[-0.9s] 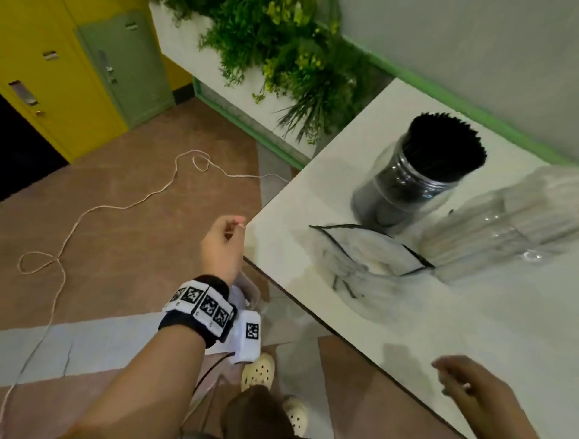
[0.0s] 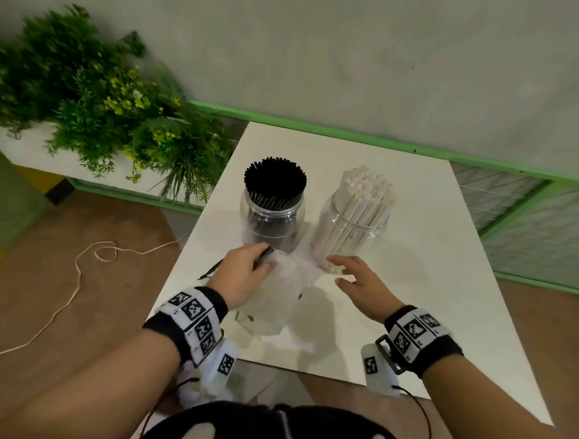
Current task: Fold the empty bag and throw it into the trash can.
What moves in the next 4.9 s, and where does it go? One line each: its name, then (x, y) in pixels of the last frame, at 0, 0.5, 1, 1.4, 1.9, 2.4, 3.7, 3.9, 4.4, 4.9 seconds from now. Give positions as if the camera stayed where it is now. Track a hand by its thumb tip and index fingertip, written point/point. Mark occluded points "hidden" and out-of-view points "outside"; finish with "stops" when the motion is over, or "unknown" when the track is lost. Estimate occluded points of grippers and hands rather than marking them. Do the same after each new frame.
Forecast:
translucent plastic zip bag: (274, 290) (280, 278) (284, 290) (271, 303) (271, 302) (266, 303) (285, 323) (277, 297) (313, 241) (287, 261)
left hand: (274, 260)/(268, 265) (267, 242)/(265, 246) (222, 232)/(208, 240) (244, 288)/(226, 257) (194, 349)/(225, 311) (199, 341)/(213, 315) (244, 331)/(246, 305) (230, 308)/(224, 278) (278, 272)/(276, 258) (276, 239)/(282, 237)
right hand: (336, 279)/(326, 259) (349, 283)/(335, 278) (420, 249)/(419, 244) (288, 365)/(302, 309) (351, 354)/(324, 326) (317, 352)/(300, 325) (326, 333)/(309, 303) (321, 308)/(308, 268) (321, 242)/(305, 234) (291, 259)/(280, 251)

